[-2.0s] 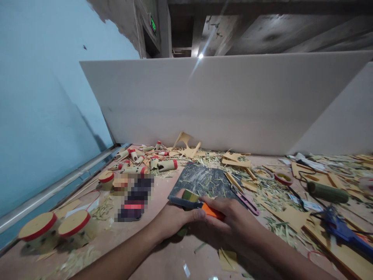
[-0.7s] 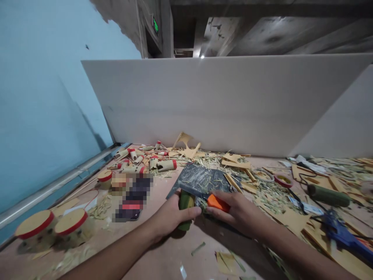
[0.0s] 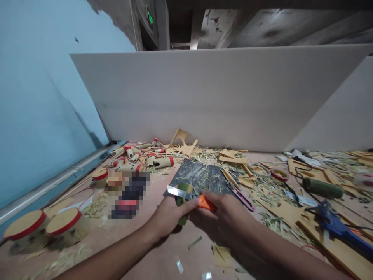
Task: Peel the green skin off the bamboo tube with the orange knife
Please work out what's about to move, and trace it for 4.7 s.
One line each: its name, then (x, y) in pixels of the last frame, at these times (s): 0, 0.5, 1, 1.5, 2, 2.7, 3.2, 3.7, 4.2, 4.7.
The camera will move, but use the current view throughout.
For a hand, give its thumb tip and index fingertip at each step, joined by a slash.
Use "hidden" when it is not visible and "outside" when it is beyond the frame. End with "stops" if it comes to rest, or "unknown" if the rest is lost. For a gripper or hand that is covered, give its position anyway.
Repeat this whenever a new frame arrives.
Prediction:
green bamboo tube: (184, 203) (182, 202) (184, 200) (184, 204) (185, 204) (186, 189) (189, 191) (190, 191) (191, 194) (192, 198)
orange utility knife: (203, 201) (212, 190) (202, 207) (217, 179) (211, 190) (213, 189) (210, 197) (211, 198) (212, 200) (212, 204)
left hand: (202, 203)/(193, 197) (200, 200)/(190, 196) (202, 209)/(196, 198) (201, 200)/(191, 197) (195, 195)/(191, 192) (179, 176)/(193, 183) (181, 178)/(198, 189) (182, 178)/(200, 183) (185, 180)/(196, 191) unknown
right hand: (202, 201)/(213, 205) (206, 196)/(213, 198) (197, 214)/(201, 214) (212, 181)/(219, 188) (207, 196)/(205, 193) (201, 196)/(208, 199) (197, 207)/(203, 212) (197, 204)/(205, 212) (196, 210)/(204, 213) (195, 223)/(204, 222)

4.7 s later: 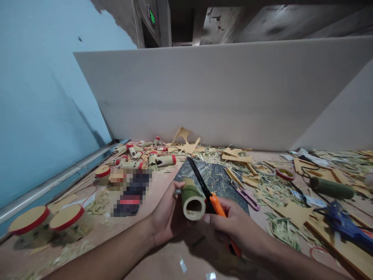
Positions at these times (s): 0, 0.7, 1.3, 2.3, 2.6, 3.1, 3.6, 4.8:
orange utility knife: (215, 203) (212, 208) (218, 195) (205, 213) (218, 187) (230, 177) (230, 179) (229, 184)
right hand: (198, 222)/(207, 221) (202, 222)/(205, 223) (214, 204)/(217, 205) (207, 226)/(208, 224) (219, 197)/(224, 199) (224, 181)/(233, 188) (222, 181)/(227, 185) (214, 180)/(210, 180)

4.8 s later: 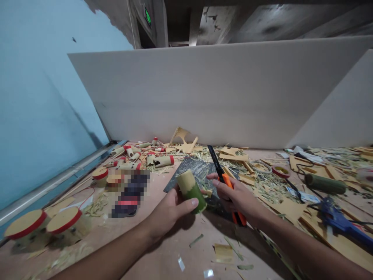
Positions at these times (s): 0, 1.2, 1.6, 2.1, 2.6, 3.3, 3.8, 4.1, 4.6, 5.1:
green bamboo tube: (192, 192) (184, 201) (183, 208) (181, 210) stops
orange utility knife: (226, 183) (212, 184) (211, 190) (205, 202) (209, 192) (205, 202) (207, 201) (206, 204) (208, 193) (206, 204)
left hand: (201, 200)/(200, 186) (199, 197)/(193, 186) (194, 187)/(192, 192) (204, 202)/(193, 198) (204, 199)/(192, 198) (202, 200)/(193, 200) (203, 200)/(193, 200) (205, 204)/(195, 201) (203, 200)/(192, 201) (204, 204)/(194, 201)
right hand: (211, 179)/(207, 179) (207, 188)/(208, 195) (206, 196)/(214, 203) (203, 212)/(197, 192) (207, 199)/(203, 183) (205, 206)/(200, 188) (204, 209)/(200, 192) (203, 213)/(197, 197) (206, 200)/(202, 183) (203, 212)/(198, 194)

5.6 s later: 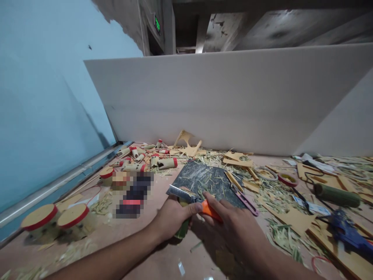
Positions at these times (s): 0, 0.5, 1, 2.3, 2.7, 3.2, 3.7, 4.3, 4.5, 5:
orange utility knife: (207, 208) (213, 190) (208, 207) (208, 202) (210, 205) (213, 195) (212, 202) (210, 210) (213, 194) (209, 205)
left hand: (203, 200)/(194, 204) (201, 200)/(193, 202) (204, 209)/(194, 202) (202, 197)/(193, 202) (207, 211)/(196, 205) (205, 201)/(195, 204) (205, 215)/(198, 206) (207, 211)/(195, 206) (202, 199)/(193, 202) (206, 213)/(195, 201)
right hand: (206, 212)/(202, 194) (212, 195)/(210, 187) (204, 215)/(200, 200) (205, 205)/(203, 191) (206, 214)/(202, 202) (211, 204)/(208, 186) (208, 210)/(205, 194) (206, 215)/(204, 203) (211, 202)/(209, 186) (205, 214)/(201, 201)

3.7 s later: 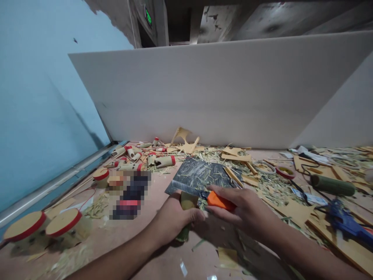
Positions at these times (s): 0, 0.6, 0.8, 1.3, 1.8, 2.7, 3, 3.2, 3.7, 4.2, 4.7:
green bamboo tube: (186, 215) (185, 213) (183, 208) (185, 211) (184, 214) (184, 211) (186, 212) stops
orange utility knife: (213, 199) (211, 208) (214, 191) (210, 203) (209, 203) (209, 204) (211, 190) (214, 189) (210, 199) (215, 187) (215, 185)
left hand: (206, 214)/(198, 204) (208, 209)/(195, 204) (203, 197)/(193, 200) (207, 212)/(195, 199) (208, 202)/(194, 201) (208, 205)/(195, 204) (201, 193)/(191, 200) (203, 195)/(192, 199) (202, 192)/(194, 198) (192, 184)/(190, 199) (186, 179)/(194, 205)
right hand: (210, 208)/(205, 192) (207, 214)/(204, 201) (212, 200)/(209, 183) (206, 212)/(202, 198) (207, 206)/(203, 190) (206, 214)/(202, 199) (210, 196)/(207, 181) (211, 195)/(209, 184) (215, 205)/(217, 204) (211, 192)/(218, 196) (213, 188)/(214, 195)

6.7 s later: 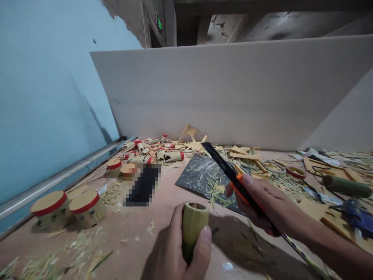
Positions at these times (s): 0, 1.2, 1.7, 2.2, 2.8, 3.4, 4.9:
green bamboo tube: hidden hidden (188, 236) (184, 233) (191, 237) (189, 234) (199, 261)
orange utility knife: (241, 186) (232, 182) (226, 215) (220, 216) (229, 201) (228, 188) (244, 235)
right hand: (235, 180)/(226, 205) (228, 187)/(222, 170) (222, 228)/(209, 198) (220, 218)/(213, 190) (224, 211)/(216, 191) (224, 198)/(223, 199) (244, 246)/(234, 219)

